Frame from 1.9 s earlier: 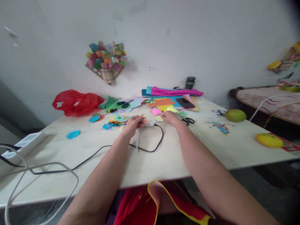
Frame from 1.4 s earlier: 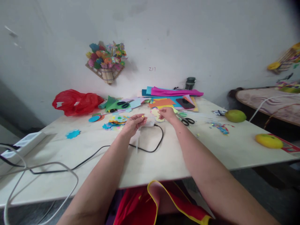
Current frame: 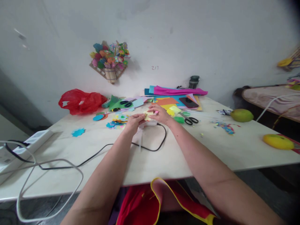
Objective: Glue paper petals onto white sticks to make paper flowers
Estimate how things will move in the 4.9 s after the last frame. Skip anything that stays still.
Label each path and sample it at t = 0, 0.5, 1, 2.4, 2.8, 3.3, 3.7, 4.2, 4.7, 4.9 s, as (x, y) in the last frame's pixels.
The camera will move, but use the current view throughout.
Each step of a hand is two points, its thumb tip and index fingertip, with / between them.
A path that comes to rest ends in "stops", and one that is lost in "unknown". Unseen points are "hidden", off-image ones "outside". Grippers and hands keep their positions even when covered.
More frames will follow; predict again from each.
white hot glue gun: (149, 123) (149, 123) (149, 123) (149, 123) (149, 123) (149, 123) (143, 124) (148, 117) (155, 107) (155, 108)
pale yellow paper flower: (148, 116) (149, 116) (141, 115) (138, 113) (138, 113) (137, 113) (135, 112) (134, 110) (140, 114) (141, 115)
small yellow paper circle: hidden (153, 109) (163, 107) hidden hidden hidden hidden hidden hidden hidden
left hand: (146, 115)/(146, 116) (146, 114)/(146, 116) (141, 113)/(137, 111) (137, 112)/(135, 114) (137, 112)/(135, 114) (136, 113)/(135, 113) (135, 112)/(134, 112) (134, 112)/(132, 111) (140, 116)/(138, 116) (141, 117)/(139, 117)
right hand: (149, 116)/(147, 112) (152, 111)/(153, 109) (162, 109)/(163, 110) (163, 117)/(160, 116) (164, 114)/(161, 114) (163, 109)/(160, 107) (151, 126)/(147, 119) (153, 118)/(154, 116) (153, 114)/(156, 115) (153, 115)/(156, 116)

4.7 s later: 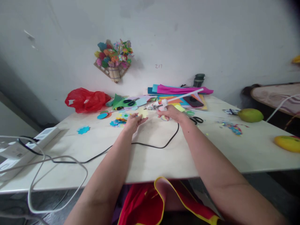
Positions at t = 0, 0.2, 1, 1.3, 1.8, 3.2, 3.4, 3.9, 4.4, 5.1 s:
white hot glue gun: (161, 106) (160, 106) (159, 106) (160, 107) (160, 106) (159, 107) (158, 108) (159, 106) (163, 101) (147, 121)
pale yellow paper flower: (143, 113) (144, 114) (145, 114) (145, 114) (144, 114) (144, 114) (144, 114) (144, 114) (144, 113) (138, 106)
left hand: (143, 115)/(141, 114) (144, 115)/(142, 116) (144, 116)/(142, 117) (145, 116)/(143, 117) (144, 116)/(144, 116) (144, 116)/(143, 116) (145, 116)/(144, 116) (144, 116)/(143, 116) (143, 115)/(142, 116) (138, 110)/(137, 109)
right hand: (157, 113)/(160, 114) (156, 114)/(160, 115) (156, 115)/(160, 115) (157, 115)/(160, 115) (158, 115)/(161, 115) (157, 115)/(160, 115) (156, 115)/(160, 116) (158, 115)/(160, 114) (157, 108)/(160, 111) (153, 124)/(150, 120)

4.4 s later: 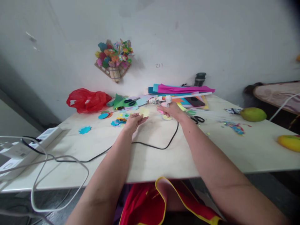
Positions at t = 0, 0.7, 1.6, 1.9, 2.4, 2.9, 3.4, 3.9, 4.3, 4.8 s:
white hot glue gun: (164, 100) (147, 120) (162, 101) (159, 105) (158, 106) (158, 107) (159, 105) (151, 117) (151, 124) (151, 124)
pale yellow paper flower: (144, 112) (139, 106) (141, 110) (142, 111) (143, 111) (143, 111) (142, 110) (135, 107) (141, 109) (145, 111)
left hand: (143, 115)/(143, 115) (138, 110)/(137, 109) (140, 112)/(140, 112) (141, 113)/(141, 113) (142, 113)/(142, 114) (142, 113)/(142, 114) (140, 112)/(141, 113) (136, 109)/(135, 109) (140, 111)/(139, 112) (144, 113)/(143, 113)
right hand: (158, 108)/(161, 111) (154, 123)/(151, 119) (157, 108)/(160, 111) (155, 112)/(158, 114) (154, 114)/(158, 114) (154, 114)/(158, 115) (155, 112)/(158, 113) (156, 121)/(154, 117) (159, 117)/(155, 116) (168, 114)/(169, 116)

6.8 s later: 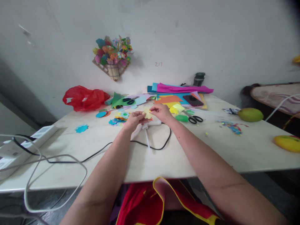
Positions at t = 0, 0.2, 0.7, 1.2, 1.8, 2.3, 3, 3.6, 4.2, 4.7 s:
right hand: (151, 112)/(149, 111) (150, 112)/(149, 111) (150, 111)/(148, 112) (151, 112)/(149, 112) (151, 111)/(150, 113) (151, 111)/(148, 111) (149, 112)/(154, 115) (150, 108)/(152, 114) (148, 113)/(158, 114) (149, 111)/(157, 114)

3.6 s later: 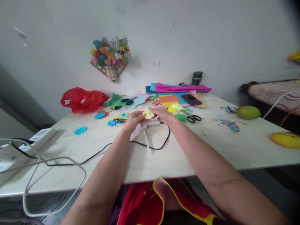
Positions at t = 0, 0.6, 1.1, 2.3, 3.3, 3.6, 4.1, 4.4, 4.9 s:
right hand: (148, 108)/(151, 114) (147, 113)/(156, 114) (148, 111)/(156, 114) (148, 109)/(153, 114) (151, 114)/(151, 116) (158, 107)/(156, 110) (149, 108)/(151, 112) (147, 111)/(157, 113) (150, 108)/(152, 113)

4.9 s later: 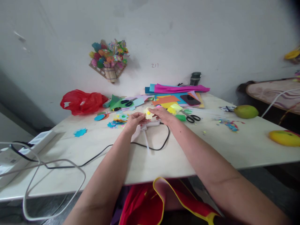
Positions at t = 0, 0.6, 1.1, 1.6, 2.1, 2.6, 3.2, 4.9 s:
right hand: (149, 109)/(151, 114) (153, 105)/(153, 110) (146, 112)/(155, 115) (148, 112)/(154, 115) (146, 113)/(157, 114) (147, 112)/(154, 114) stops

